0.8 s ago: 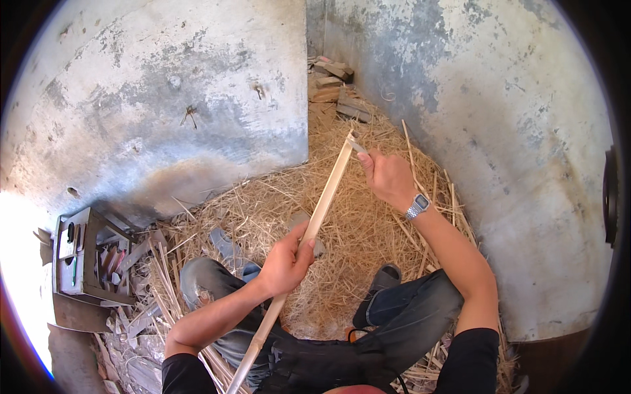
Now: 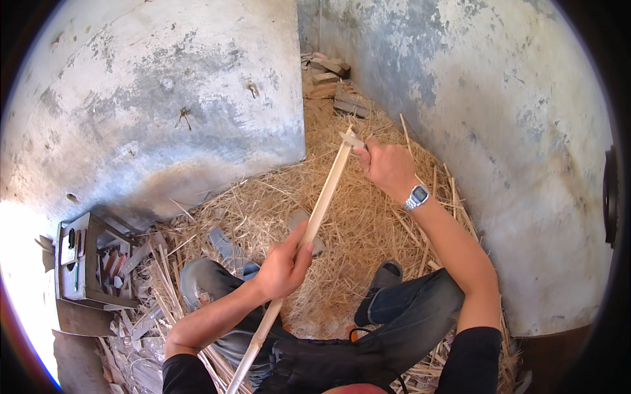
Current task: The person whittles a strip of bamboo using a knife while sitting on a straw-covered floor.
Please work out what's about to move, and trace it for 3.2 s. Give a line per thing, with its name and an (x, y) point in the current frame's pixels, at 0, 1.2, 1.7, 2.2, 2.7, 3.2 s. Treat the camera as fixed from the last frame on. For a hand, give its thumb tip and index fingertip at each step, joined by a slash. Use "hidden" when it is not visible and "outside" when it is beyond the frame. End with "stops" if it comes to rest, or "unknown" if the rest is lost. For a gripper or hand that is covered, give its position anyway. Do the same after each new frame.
small whittling knife: (359, 145) (392, 134) (388, 144) (385, 150) (384, 154) (377, 167)
right hand: (353, 152)/(369, 157) (387, 150)/(385, 157) (389, 153)/(390, 166) (386, 152)/(385, 159) (383, 153)/(385, 158) (375, 165)/(375, 168)

